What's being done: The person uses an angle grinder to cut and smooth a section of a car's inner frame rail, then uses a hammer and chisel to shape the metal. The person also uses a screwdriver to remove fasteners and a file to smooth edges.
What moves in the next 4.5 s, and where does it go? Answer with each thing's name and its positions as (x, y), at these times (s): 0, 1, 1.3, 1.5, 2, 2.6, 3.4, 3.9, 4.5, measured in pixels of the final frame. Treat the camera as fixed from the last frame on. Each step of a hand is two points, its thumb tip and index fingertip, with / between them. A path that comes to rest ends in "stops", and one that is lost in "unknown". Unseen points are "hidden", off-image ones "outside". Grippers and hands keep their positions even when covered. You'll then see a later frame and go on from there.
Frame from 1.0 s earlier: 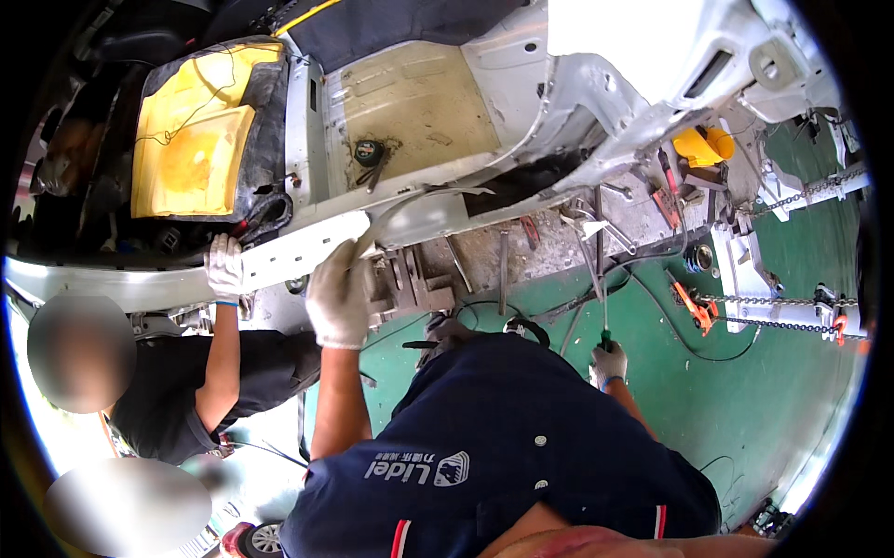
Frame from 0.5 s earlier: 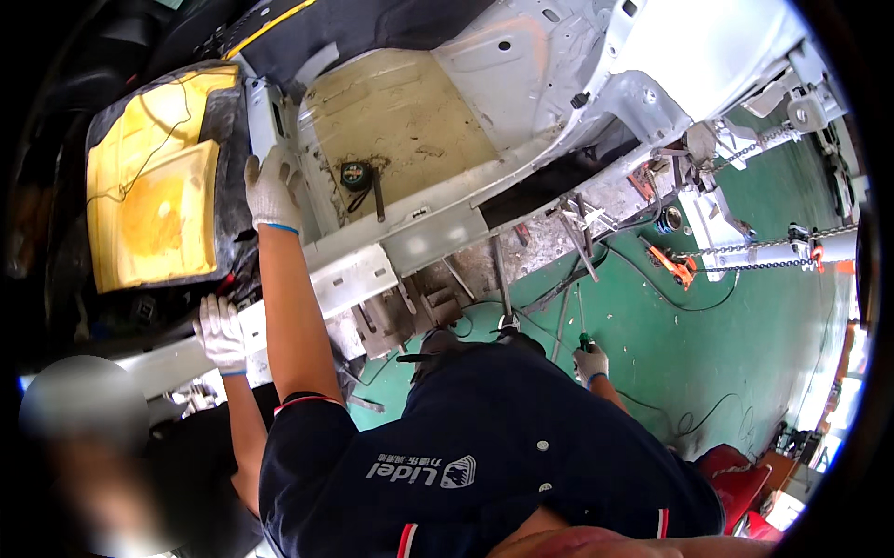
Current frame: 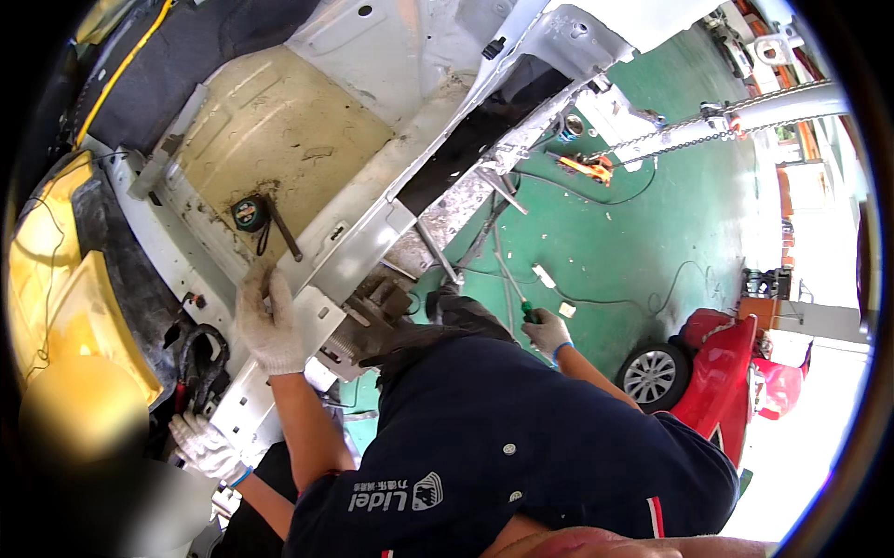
long green-handled screwdriver: (521, 299) (479, 250) (457, 223) (456, 229) (516, 275) (532, 308) (509, 280) (524, 254) (492, 208)
black foam-edged baffle insert: (485, 123) (485, 123) (485, 123) (485, 123) (490, 115) (474, 127) (428, 323) (482, 331) (442, 418)
left hand: (273, 274)/(262, 259) (265, 264)/(255, 259) (261, 267)/(250, 263) (283, 267)/(267, 253) (521, 163)/(467, 117) (468, 162)/(444, 142) (397, 351)/(374, 320) (465, 398)/(464, 384) (457, 421)/(442, 421)
right hand: (525, 325)/(528, 320) (499, 259)/(498, 245) (469, 234)/(469, 223) (466, 238)/(465, 231) (533, 285)/(529, 282) (538, 316)/(535, 313) (524, 290)/(521, 289) (537, 257)/(531, 253) (498, 203)/(492, 194)

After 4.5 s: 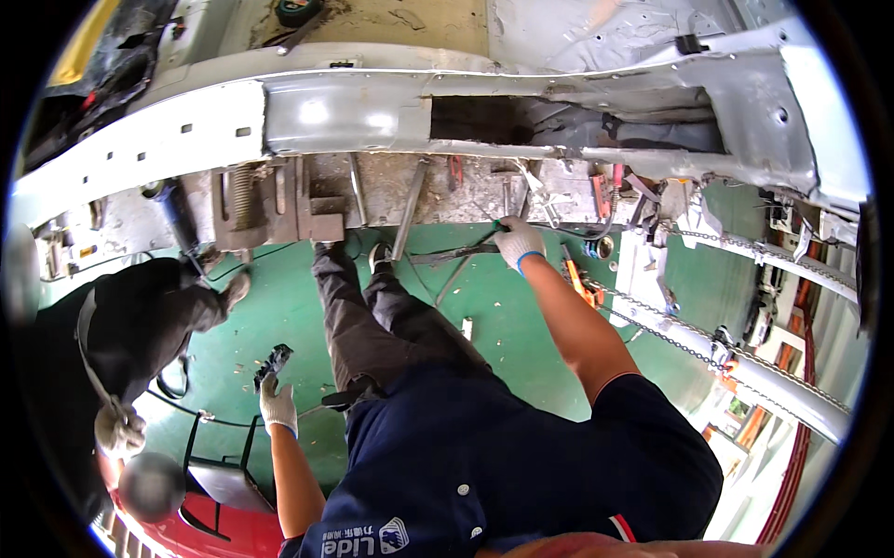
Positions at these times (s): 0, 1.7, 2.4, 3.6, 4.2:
long green-handled screwdriver: (490, 233) (490, 227) (492, 228) (531, 236) hidden
black foam-edged baffle insert: (274, 365) (295, 356) stops
left hand: (284, 382)/(272, 368) (165, 80)/(170, 65) (199, 73)/(197, 59) (191, 68)/(190, 55) (203, 72)/(201, 57)
right hand: (500, 234)/(502, 222) (504, 234)/(505, 223) (503, 237)/(503, 225) (556, 232)/(555, 235) (569, 154)/(568, 143)

